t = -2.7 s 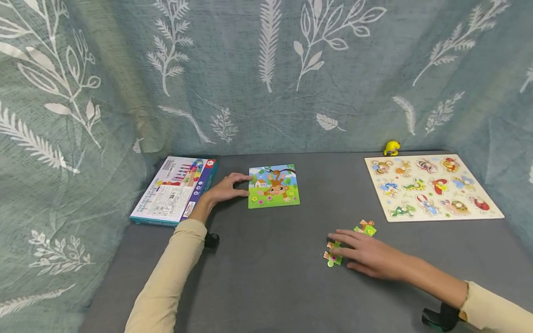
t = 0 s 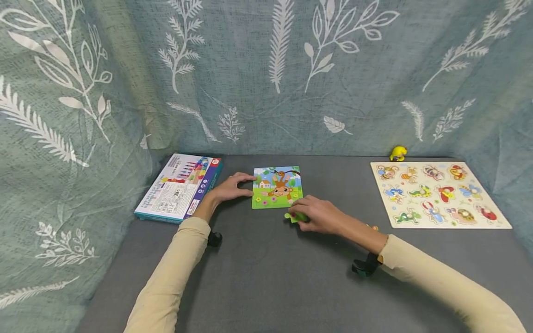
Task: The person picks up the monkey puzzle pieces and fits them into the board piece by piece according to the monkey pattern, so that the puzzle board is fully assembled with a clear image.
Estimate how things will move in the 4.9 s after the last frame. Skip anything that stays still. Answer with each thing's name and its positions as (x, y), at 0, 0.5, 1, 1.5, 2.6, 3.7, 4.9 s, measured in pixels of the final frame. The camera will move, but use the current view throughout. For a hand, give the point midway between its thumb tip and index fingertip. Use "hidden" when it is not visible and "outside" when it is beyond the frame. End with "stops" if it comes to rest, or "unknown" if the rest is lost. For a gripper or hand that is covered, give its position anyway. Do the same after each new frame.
green jigsaw piece with rounded tabs: (295, 216) (276, 197) stops
right hand: (283, 216) (265, 201) (264, 197) (263, 197) (265, 191) (265, 193) (268, 201)

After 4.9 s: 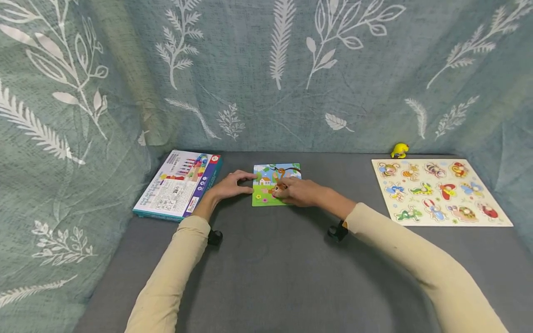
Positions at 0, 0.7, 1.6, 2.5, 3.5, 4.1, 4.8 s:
green and orange corner jigsaw piece: hidden hidden (370, 234) (367, 235) (361, 241) (363, 239) (296, 190)
right hand: (268, 199) (269, 202) (341, 231) (356, 239) (342, 238) (341, 236) (282, 197)

